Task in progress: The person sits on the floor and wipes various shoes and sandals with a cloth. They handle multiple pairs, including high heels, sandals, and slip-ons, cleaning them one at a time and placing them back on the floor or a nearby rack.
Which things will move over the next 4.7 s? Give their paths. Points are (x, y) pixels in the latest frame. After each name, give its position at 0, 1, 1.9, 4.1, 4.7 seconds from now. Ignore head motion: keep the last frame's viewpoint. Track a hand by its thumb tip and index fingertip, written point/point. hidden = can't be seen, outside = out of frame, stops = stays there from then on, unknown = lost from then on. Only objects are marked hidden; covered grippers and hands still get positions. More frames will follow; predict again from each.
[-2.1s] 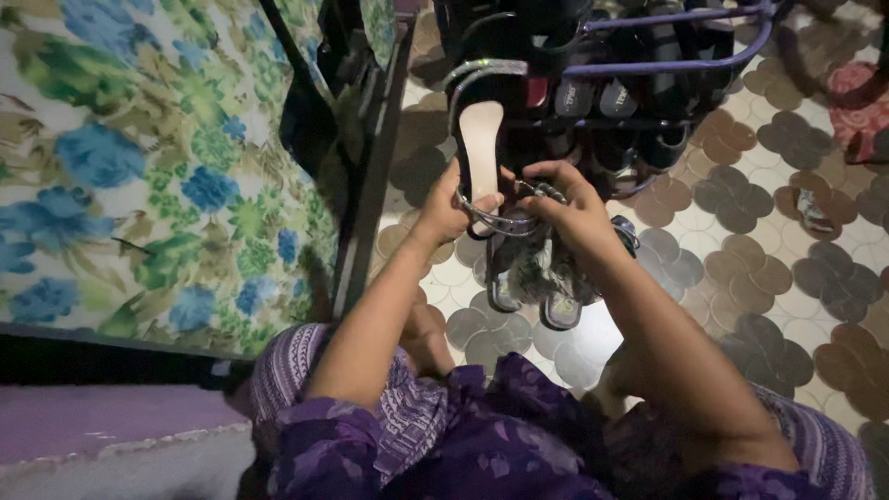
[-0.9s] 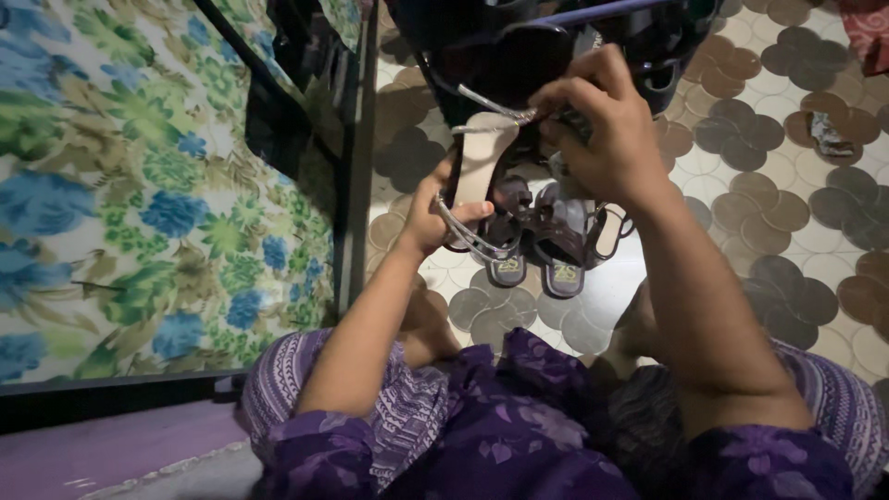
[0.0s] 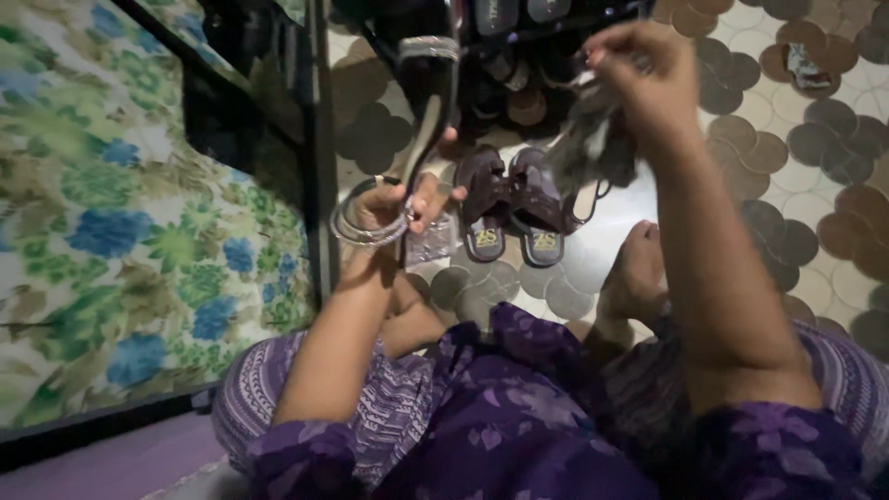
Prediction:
black heeled sandal with glittery straps and beige insole: (425, 136) (452, 149) (392, 156) (429, 132) (446, 142)
grey patterned cleaning cloth: (594, 139) (457, 93) (593, 20) (451, 110) (547, 197)
left hand: (397, 194)/(448, 135) (422, 153)/(473, 148) (371, 137)/(404, 141) (417, 158)/(419, 129) (429, 153)/(434, 134)
right hand: (598, 62)/(594, 49) (540, 145)/(513, 114) (627, 85)/(644, 37) (525, 154)/(515, 142) (531, 153)/(524, 148)

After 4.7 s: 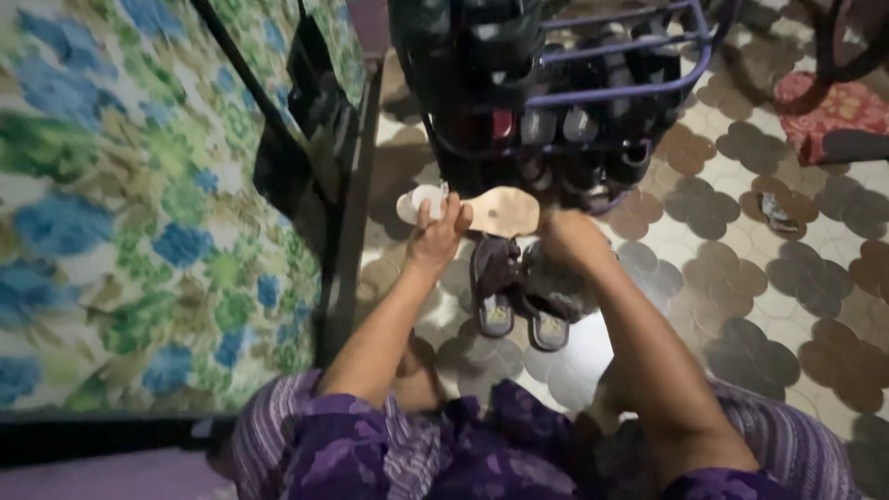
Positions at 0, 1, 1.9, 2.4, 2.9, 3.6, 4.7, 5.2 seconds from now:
black heeled sandal with glittery straps and beige insole: (472, 211) (466, 213) (496, 252) (501, 254) (511, 257) (529, 251) (565, 198) hidden
black heeled sandal with glittery straps and beige insole: (576, 288) (576, 288) (589, 260) (592, 244) (585, 252) hidden (612, 182) (596, 172)
grey patterned cleaning cloth: (556, 271) (524, 170) (584, 324) (560, 318) (564, 320) (570, 234) (596, 253) (570, 222)
left hand: (456, 218)/(464, 203) (461, 212)/(482, 213) (498, 271)/(500, 261) (498, 270)/(499, 256) (511, 281)/(513, 277) (520, 285)/(516, 272) (573, 217)/(568, 205) (549, 218)/(552, 214)
right hand: (546, 231)/(539, 227) (545, 222)/(515, 200) (584, 279)/(588, 298) (571, 285)/(569, 285) (575, 280)/(575, 285) (559, 200)/(563, 196) (604, 213)/(597, 211) (576, 195)/(573, 191)

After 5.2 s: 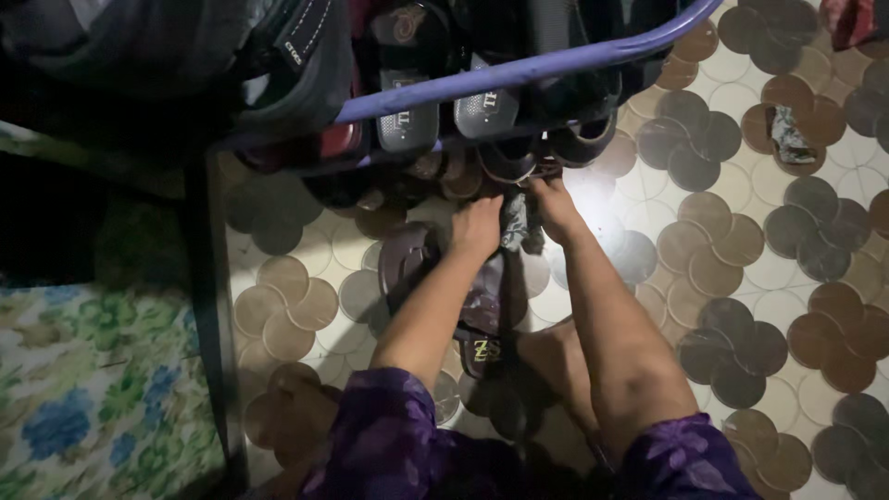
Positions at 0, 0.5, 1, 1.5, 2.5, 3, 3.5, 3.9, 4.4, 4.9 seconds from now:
grey patterned cleaning cloth: (520, 224) (516, 228) (510, 231) (524, 285) (444, 358) (289, 310) (231, 283) hidden hidden (177, 338)
dark brown slip-on sandal with yellow logo: (407, 271) (407, 271) (407, 271) (416, 270) (390, 195) (389, 187) (356, 204) (343, 167) (320, 155) (349, 136)
left hand: (491, 215)/(496, 206) (490, 223)/(498, 205) (493, 241)/(493, 210) (397, 293)/(405, 278) (281, 346)/(334, 317) (290, 331)/(330, 306) (181, 340)/(262, 313) (157, 311)/(253, 268) (183, 341)/(164, 278) (232, 405)/outside
right hand: (526, 184)/(525, 171) (515, 183)/(538, 150) (507, 191)/(514, 189) (473, 332)/(483, 283) (460, 338)/(449, 308) (393, 390)/(359, 363) (373, 377)/(353, 337) unknown

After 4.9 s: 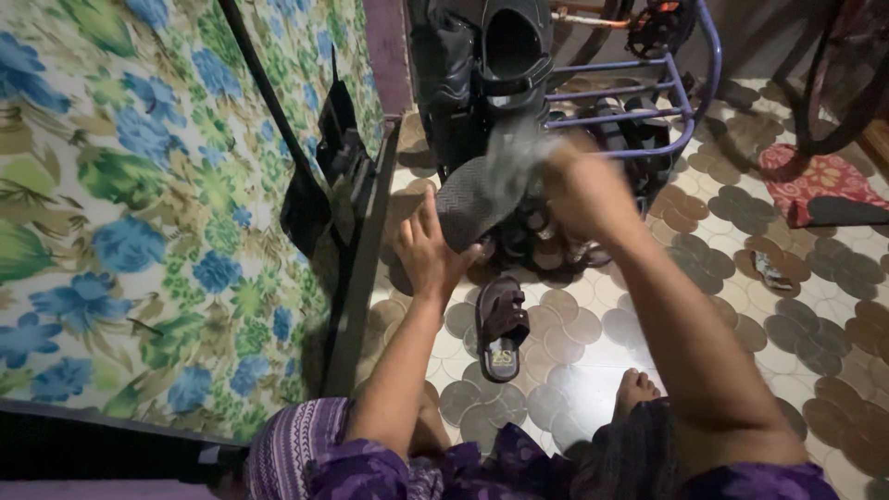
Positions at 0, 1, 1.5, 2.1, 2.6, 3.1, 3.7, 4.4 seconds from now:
grey patterned cleaning cloth: (514, 160) (488, 275) (567, 132) (452, 251) (448, 245) (482, 303) (707, 81) (479, 148)
dark brown slip-on sandal with yellow logo: (475, 197) (475, 205) (436, 209) (447, 187) (409, 197) (383, 241) (413, 235) (422, 242)
left hand: (473, 239)/(426, 185) (459, 239)/(422, 187) (405, 214)/(454, 199) (432, 214)/(481, 207) (400, 188)/(438, 193) (347, 218)/(360, 184) (386, 220)/(395, 212) (392, 210)/(403, 204)
right hand: (550, 198)/(541, 177) (504, 265)/(501, 263) (542, 162)/(545, 138) (445, 258)/(449, 245) (457, 297)/(457, 250) (482, 253)/(472, 259) (634, 131)/(671, 96) (530, 185)/(497, 129)

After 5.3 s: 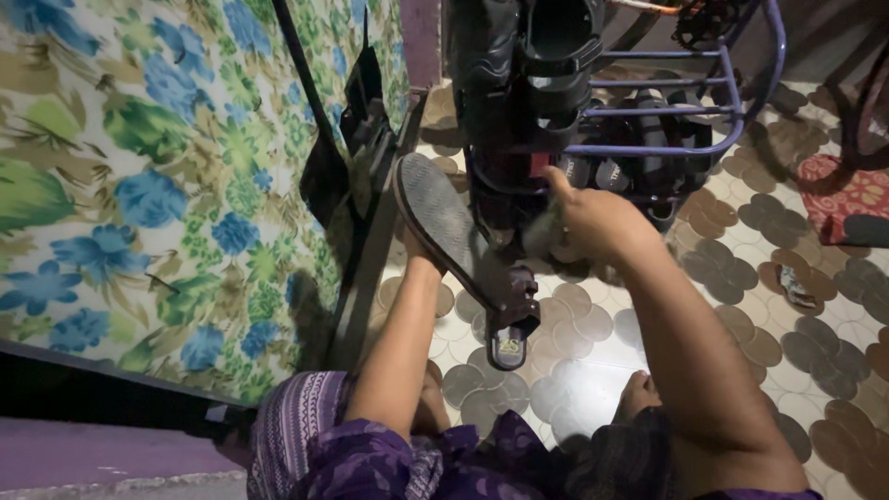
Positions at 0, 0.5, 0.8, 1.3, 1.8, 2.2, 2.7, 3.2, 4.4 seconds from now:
grey patterned cleaning cloth: (545, 229) (667, 99) (548, 262) (569, 312) (555, 237) (525, 260) (528, 256) (578, 245) (647, 238)
dark brown slip-on sandal with yellow logo: (450, 233) (450, 226) (458, 235) (460, 227) (478, 229) (487, 248) (488, 243) (493, 229) (455, 205)
left hand: (423, 201)/(433, 193) (414, 207)/(438, 203) (433, 209)/(450, 199) (452, 195)/(458, 178) (465, 198)/(476, 177) (464, 197)/(498, 193) (479, 204)/(501, 191) (470, 197)/(489, 188) (432, 195)/(434, 186)
right hand: (582, 236)/(561, 176) (565, 166)/(564, 146) (532, 232)/(520, 221) (547, 292)/(546, 284) (540, 207)/(542, 184) (495, 206)/(475, 179) (522, 195)/(510, 185) (562, 185)/(549, 176) (649, 159)/(663, 156)

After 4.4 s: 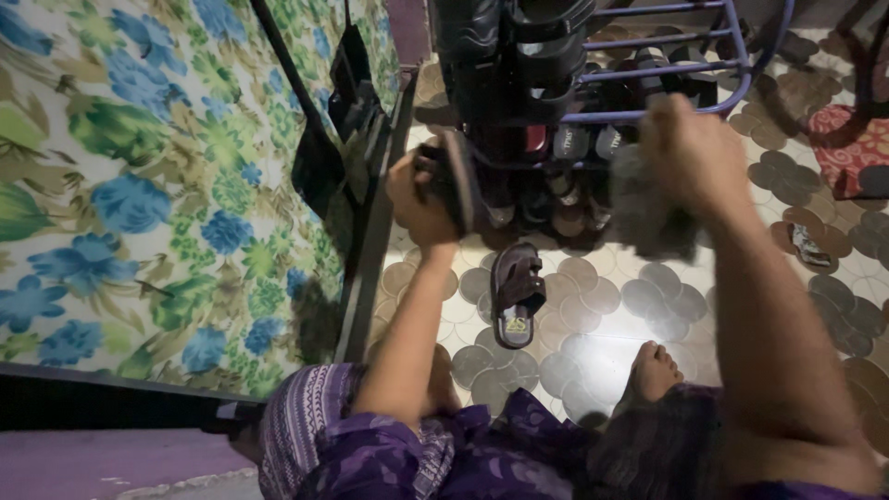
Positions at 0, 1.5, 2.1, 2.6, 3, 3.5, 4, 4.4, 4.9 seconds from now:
grey patterned cleaning cloth: (650, 206) (512, 277) (555, 289) (513, 289) (532, 294) (482, 265) (558, 320) (574, 304) (628, 240)
dark brown slip-on sandal with yellow logo: (447, 183) (448, 204) (459, 207) (506, 174) (491, 202) (474, 205) (450, 275) (451, 282) (441, 307)
dark brown slip-on sandal with yellow logo: (517, 294) (517, 294) (517, 294) (517, 294) (517, 294) (517, 294) (517, 294) (518, 284) (492, 219)
left hand: (423, 175)/(425, 165) (422, 173)/(440, 160) (421, 177)/(421, 181) (408, 167)/(416, 167) (449, 216)/(493, 207) (457, 227)/(479, 226) (439, 290)/(438, 290) (438, 282)/(432, 275) (454, 218)/(495, 208)
right hand: (650, 121)/(664, 117) (532, 276)/(513, 266) (524, 244)/(516, 233) (508, 234)/(500, 227) (506, 259)/(513, 252) (508, 294)/(491, 293) (545, 298)/(561, 278) (541, 279)/(544, 277) (535, 206)/(540, 201)

